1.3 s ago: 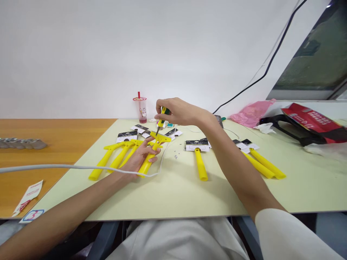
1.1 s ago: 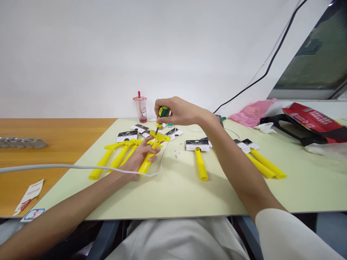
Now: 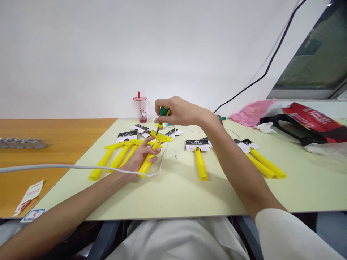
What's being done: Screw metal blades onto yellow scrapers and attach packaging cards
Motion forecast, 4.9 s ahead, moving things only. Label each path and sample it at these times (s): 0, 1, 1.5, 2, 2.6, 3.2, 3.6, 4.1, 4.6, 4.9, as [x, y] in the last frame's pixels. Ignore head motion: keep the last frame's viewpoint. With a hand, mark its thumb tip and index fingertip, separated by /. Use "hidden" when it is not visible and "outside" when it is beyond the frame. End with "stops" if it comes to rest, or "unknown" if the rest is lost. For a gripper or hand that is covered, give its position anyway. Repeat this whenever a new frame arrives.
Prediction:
yellow scraper: [152, 152] [152, 152] [152, 152] [152, 152] [153, 152] [150, 148] [148, 148] [146, 144] [142, 143] [141, 143]
green and yellow screwdriver: [162, 118] [162, 117] [162, 118] [162, 118] [162, 118] [162, 111] [159, 111] [178, 113] stops
left hand: [157, 153]/[155, 136] [156, 153]/[155, 136] [156, 153]/[155, 137] [157, 153]/[156, 137] [157, 154]/[156, 138] [155, 149]/[152, 130] [155, 146]/[149, 130] [148, 146]/[149, 126] [140, 145]/[146, 121] [141, 147]/[145, 120]
right hand: [156, 120]/[161, 117] [158, 118]/[160, 113] [156, 121]/[160, 115] [156, 120]/[160, 116] [158, 122]/[162, 119] [159, 114]/[161, 109] [153, 116]/[156, 111] [168, 125]/[167, 115] [166, 133]/[165, 120] [166, 131]/[164, 119]

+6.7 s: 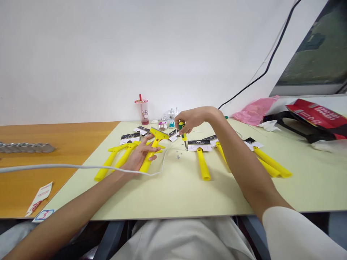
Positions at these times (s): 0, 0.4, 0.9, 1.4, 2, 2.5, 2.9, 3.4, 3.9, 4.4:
green and yellow screwdriver: [183, 131] [181, 120] [173, 116] [172, 118] [173, 118] [173, 117] [172, 118] [170, 119] [170, 120] [172, 122]
right hand: [179, 140]/[179, 130] [177, 124]/[180, 118] [169, 118]/[171, 113] [169, 120]/[171, 115] [170, 121]/[172, 115] [169, 120]/[170, 115] [169, 121]/[171, 116] [165, 122]/[170, 115] [165, 119]/[170, 116] [168, 123]/[177, 120]

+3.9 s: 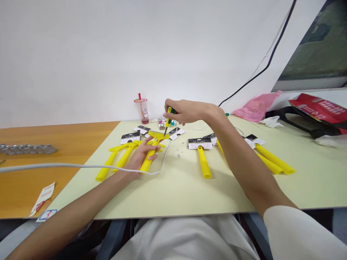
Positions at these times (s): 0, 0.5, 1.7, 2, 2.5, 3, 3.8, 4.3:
right hand: [164, 118]/[169, 114] [167, 121]/[176, 119] [169, 123]/[167, 116] [164, 118]/[167, 113] [166, 121]/[166, 115] [171, 124]/[168, 117] [167, 124]/[171, 119] [168, 126]/[175, 124]

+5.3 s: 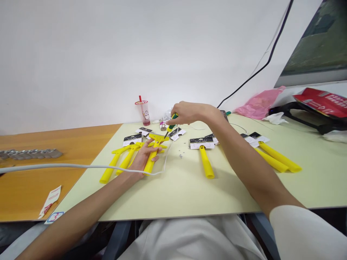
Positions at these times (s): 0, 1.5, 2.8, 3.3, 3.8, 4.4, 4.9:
green and yellow screwdriver: [172, 121] [171, 121] [164, 122] [163, 122] [165, 121] stops
right hand: [167, 125]/[179, 123] [163, 127]/[178, 119] [166, 120]/[163, 118] [164, 121]/[159, 115] [161, 119]/[161, 116] [164, 119]/[168, 118] [165, 118]/[161, 117]

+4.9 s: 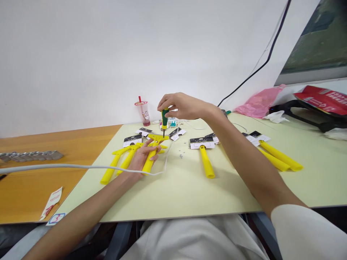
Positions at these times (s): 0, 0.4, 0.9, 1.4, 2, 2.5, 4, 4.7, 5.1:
right hand: [164, 119]/[161, 118] [163, 119]/[160, 116] [162, 122]/[168, 116] [163, 121]/[171, 117] [163, 120]/[170, 119] [163, 125]/[161, 119] [160, 122]/[161, 119] [154, 116]/[174, 119] [160, 125]/[170, 121]

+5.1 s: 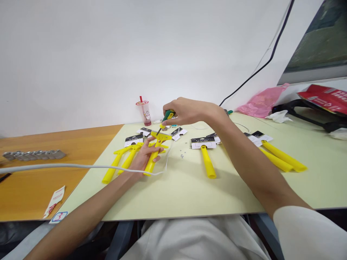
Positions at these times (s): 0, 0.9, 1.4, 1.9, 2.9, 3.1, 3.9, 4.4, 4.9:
yellow scraper: [155, 152] [156, 152] [154, 151] [151, 150] [151, 149] [150, 149] [150, 147] [150, 148] [147, 143]
green and yellow screwdriver: [166, 120] [168, 121] [169, 120] [166, 117] [164, 116] [167, 116] [170, 117] [173, 127] [171, 111]
black and white packaging card: [179, 133] [179, 133] [179, 133] [179, 133] [179, 133] [179, 133] [179, 133] [175, 135] [168, 119]
left hand: [161, 149]/[156, 136] [163, 149]/[157, 137] [160, 147]/[154, 135] [159, 144]/[151, 134] [158, 143]/[150, 134] [157, 143]/[150, 135] [156, 141]/[149, 133] [158, 143]/[150, 135] [154, 137]/[146, 127]
right hand: [161, 124]/[171, 121] [160, 124]/[175, 122] [164, 126]/[175, 124] [165, 121]/[170, 121] [163, 121]/[166, 120] [163, 116]/[173, 119] [166, 121]/[173, 122] [181, 136]/[174, 132] [173, 122]/[175, 115]

